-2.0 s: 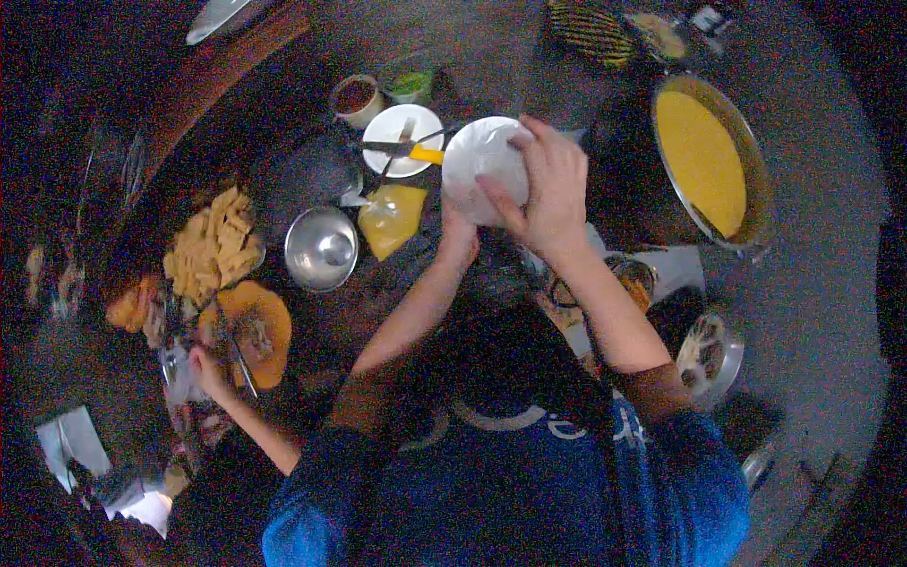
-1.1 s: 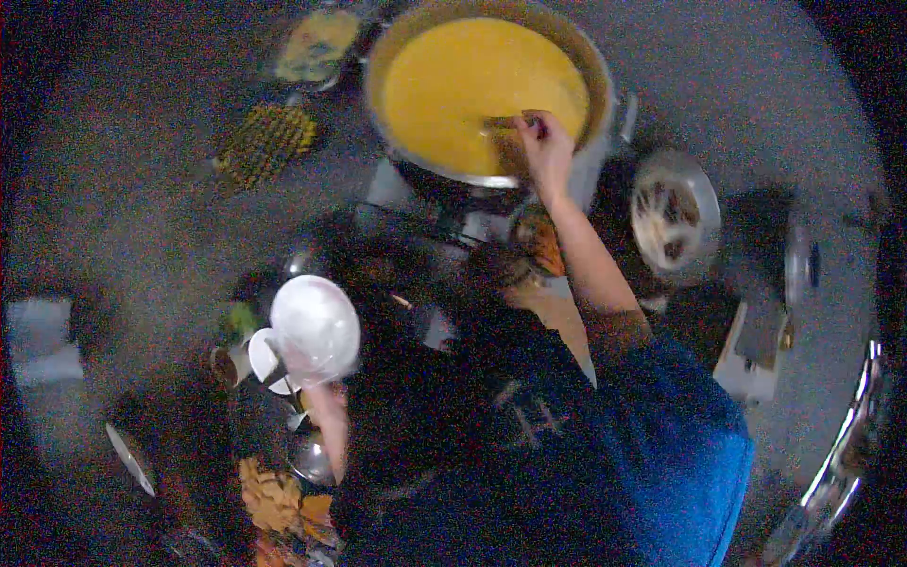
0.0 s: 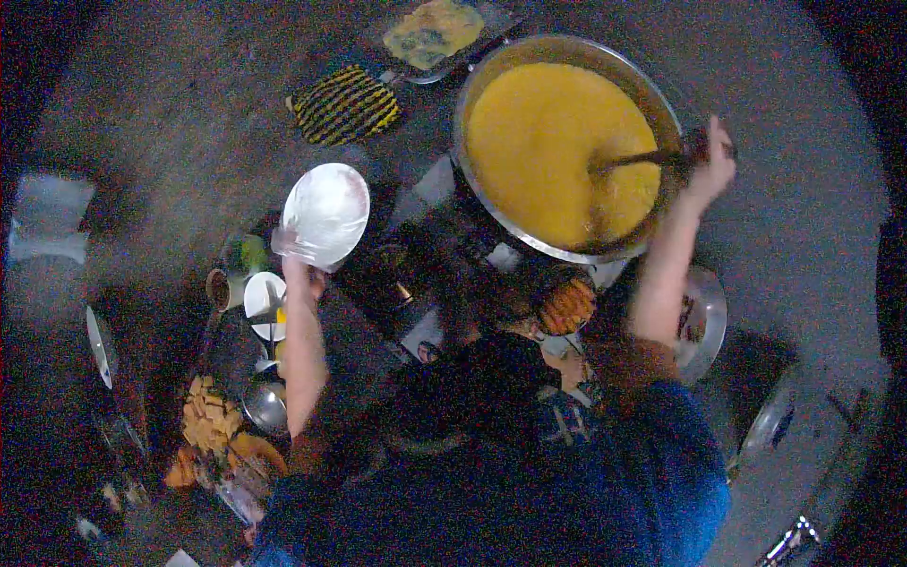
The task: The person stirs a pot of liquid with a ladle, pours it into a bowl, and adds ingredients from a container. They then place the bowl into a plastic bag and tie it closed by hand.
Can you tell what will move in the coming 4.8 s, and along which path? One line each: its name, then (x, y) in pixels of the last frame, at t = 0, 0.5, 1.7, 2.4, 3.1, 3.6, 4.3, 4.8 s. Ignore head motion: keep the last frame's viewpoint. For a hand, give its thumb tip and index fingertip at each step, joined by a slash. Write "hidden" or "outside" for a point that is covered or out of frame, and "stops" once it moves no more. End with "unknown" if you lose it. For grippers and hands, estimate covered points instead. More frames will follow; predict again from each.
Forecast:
white ceramic bowl: (327, 213) (343, 200) (469, 171) (484, 137) (455, 160) (476, 153) (458, 168) (494, 141)
long-handled metal ladle: (648, 157) (688, 217) (712, 242) (727, 295) (696, 223) (737, 257) (689, 210) (712, 209)
clear plastic bag: (322, 221) (336, 208) (463, 172) (476, 143) (449, 164) (468, 157) (452, 172) (489, 145)
left hand: (286, 231)/(305, 228) (299, 213)/(322, 208) (423, 157)/(443, 156) (422, 131)/(457, 124) (417, 156)/(429, 156) (429, 139)/(458, 130) (412, 155)/(431, 154) (454, 134)/(470, 132)
right hand: (716, 121)/(708, 129) (792, 353)/(784, 336) (850, 453)/(825, 459) (760, 562)/(757, 551) (852, 441)/(825, 450) outside/(765, 555) (855, 403)/(827, 415) unknown

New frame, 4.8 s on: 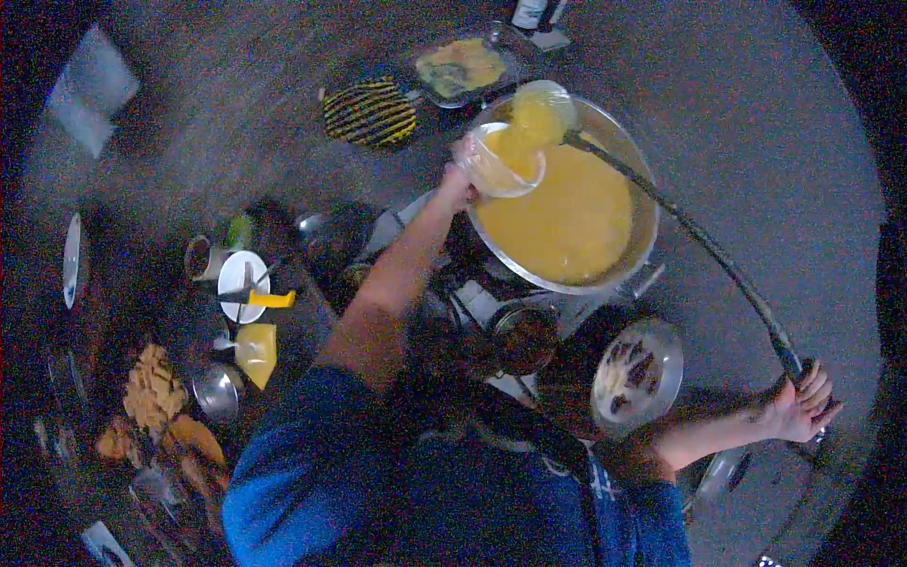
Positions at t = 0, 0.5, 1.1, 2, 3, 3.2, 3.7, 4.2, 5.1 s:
white ceramic bowl: (505, 159) (363, 241) (185, 362) (168, 335) (179, 307) (173, 309) (185, 311) (214, 371) (267, 404)
long-handled metal ladle: (680, 217) (608, 218) (477, 178) stops
clear plastic bag: (499, 162) (326, 272) (165, 379) (151, 348) (162, 317) (156, 319) (166, 326) (175, 385) (232, 418)
small seasoning spoon: hidden hidden hidden hidden (178, 264) (150, 271) (180, 263) hidden hidden
left hand: (474, 145)/(485, 149) (293, 262)/(313, 235) (141, 381)/(154, 366) (133, 353)/(146, 343) (139, 321)/(157, 316) (134, 322)/(152, 315) (149, 331)/(160, 320) (161, 371)/(177, 359) (236, 420)/(226, 419)
right hand: (836, 407)/(811, 421) (566, 364)/(584, 371) (155, 277)/(157, 264) (140, 292)/(143, 290) (178, 254)/(180, 253) (152, 262)/(153, 260) (183, 260)/(186, 254) (150, 366)/(155, 367) (201, 405)/(203, 403)

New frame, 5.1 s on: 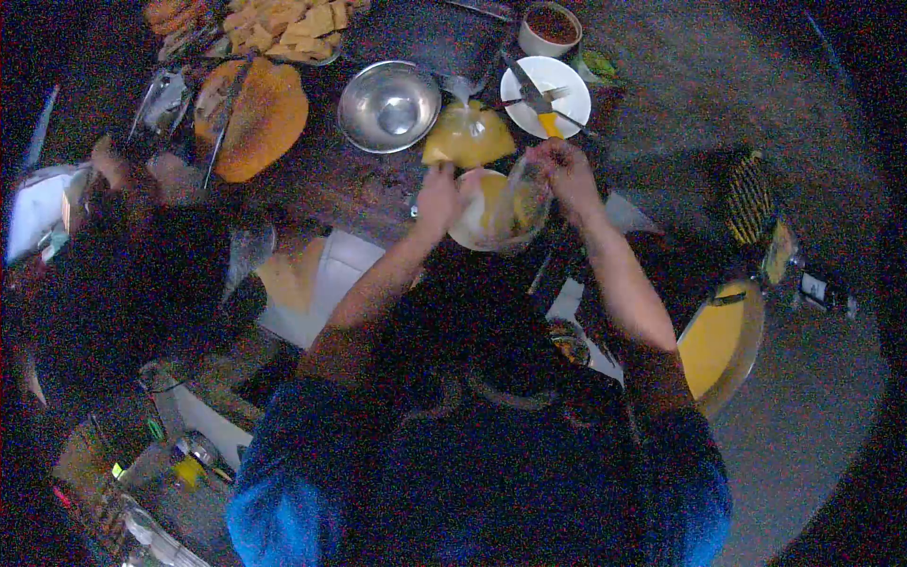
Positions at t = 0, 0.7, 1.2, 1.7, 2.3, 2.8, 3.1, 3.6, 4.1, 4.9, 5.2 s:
clear plastic bag: (510, 201) (488, 228) (484, 216) (502, 212) (493, 208) (490, 232) (471, 255) (402, 200) (469, 143) (465, 168) (458, 201)
left hand: (479, 193)/(450, 165) (487, 251)/(484, 231) (494, 233)/(481, 191) (501, 229)/(512, 209) (496, 224)/(493, 216) (473, 213)/(498, 217) (438, 235)/(456, 234) (338, 194)/(369, 187) (454, 122)/(469, 122) (486, 166)/(481, 135) (640, 138)/(636, 111)
right hand: (531, 154)/(536, 156) (501, 261)/(499, 208) (466, 223)/(455, 210) (525, 198)/(525, 185) (485, 182)/(496, 185) (517, 229)/(519, 229) (473, 252)/(468, 229) (440, 222)/(434, 195) (561, 208)/(567, 202) unknown

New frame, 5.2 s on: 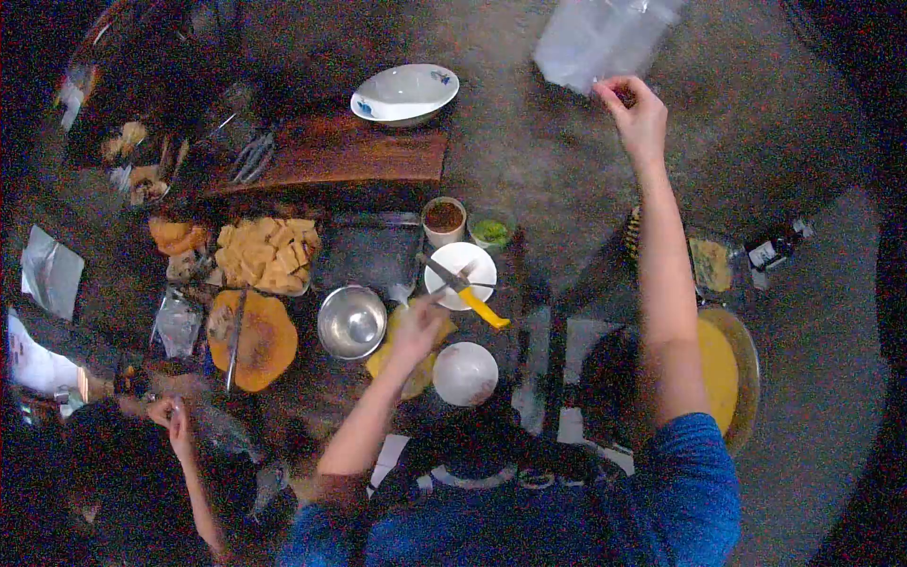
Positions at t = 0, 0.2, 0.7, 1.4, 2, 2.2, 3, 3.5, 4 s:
white ceramic bowl: (465, 374) (465, 374) (465, 374) (465, 374) (465, 374) (465, 374) (524, 368) (506, 333) (504, 323)
clear plastic bag: (598, 60) (585, 106) (511, 352) (443, 372) (461, 330) (450, 344) (482, 326) (464, 338) (466, 320)
left hand: (442, 314)/(441, 298) (497, 266)/(489, 242) (479, 325)/(480, 316) (433, 342)/(430, 352) (420, 318)/(428, 311) (433, 332)/(450, 321) (449, 339)/(467, 309) (477, 370)/(511, 343) (491, 395)/(498, 375)
right hand: (600, 86)/(608, 84) (568, 170)/(564, 150) (521, 395)/(523, 374) (435, 335)/(438, 331) (494, 340)/(503, 339) (472, 372)/(489, 366) (527, 396)/(539, 389) (508, 382)/(532, 359) (498, 369)/(507, 357)

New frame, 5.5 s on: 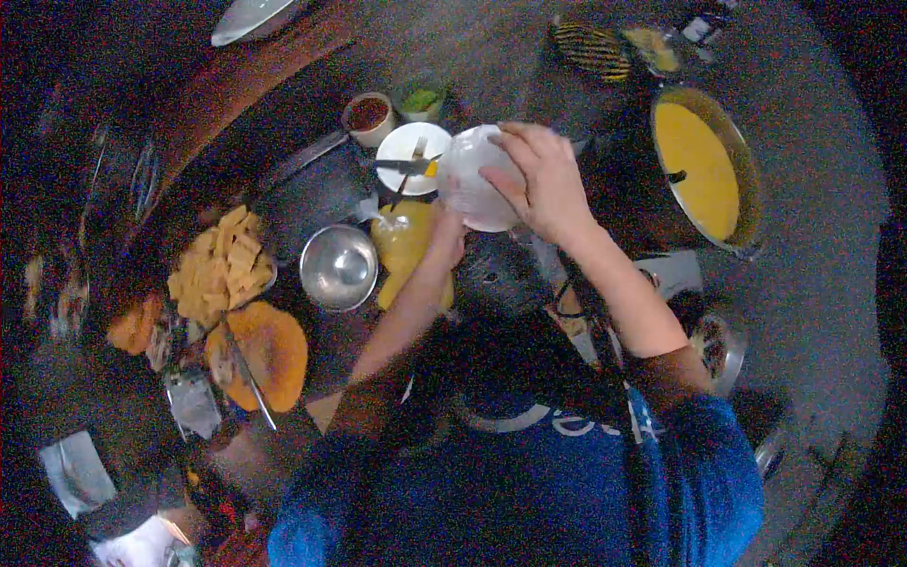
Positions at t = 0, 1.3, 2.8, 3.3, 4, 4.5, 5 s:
white ceramic bowl: (486, 177) (634, 96) (667, 74) (680, 86) (706, 97) (734, 102) (729, 97)
long-handled metal ladle: (676, 176) hidden (785, 136) (812, 148) (804, 165) (810, 169) (823, 156)
clear plastic bag: (478, 179) (643, 97) (659, 76) (664, 85) (688, 98) (716, 104) (711, 99)
left hand: (455, 181)/(467, 180) (650, 96)/(638, 104) (659, 66)/(651, 73) (658, 75)/(655, 80) (683, 86)/(678, 94) (711, 92)/(705, 100) (702, 91)/(699, 97)
right hand: (487, 172)/(498, 136) (789, 119)/(786, 124) (815, 145)/(812, 146) (848, 192)/(843, 194) (856, 205)/(848, 208) (881, 254)/(874, 260) unknown

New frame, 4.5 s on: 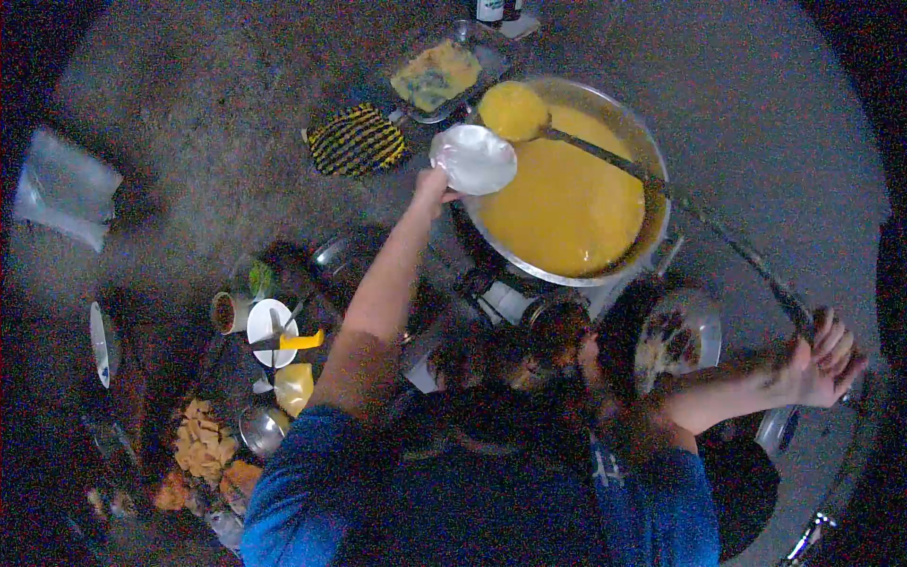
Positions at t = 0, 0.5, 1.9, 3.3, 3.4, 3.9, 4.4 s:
white ceramic bowl: (475, 159) (471, 149) (480, 152) (415, 213) (377, 244) (239, 399) (193, 420)
long-handled metal ladle: (673, 194) (666, 211) (638, 233) (602, 294) (537, 327) (301, 264) (264, 300)
clear plastic bag: (471, 162) (466, 155) (477, 158) (412, 219) (374, 248) (238, 402) (193, 422)
left hand: (447, 156)/(456, 165) (439, 160)/(448, 164) (444, 154)/(457, 156) (362, 222)/(382, 212) (329, 251)/(347, 239) (214, 415)/(226, 403) (176, 432)/(186, 422)
right hand: (858, 363)/(834, 378) (823, 448)/(798, 417) (773, 353)/(745, 339) (742, 439)/(732, 439) (580, 408)/(589, 414) (246, 293)/(259, 278) (205, 330)/(205, 326)

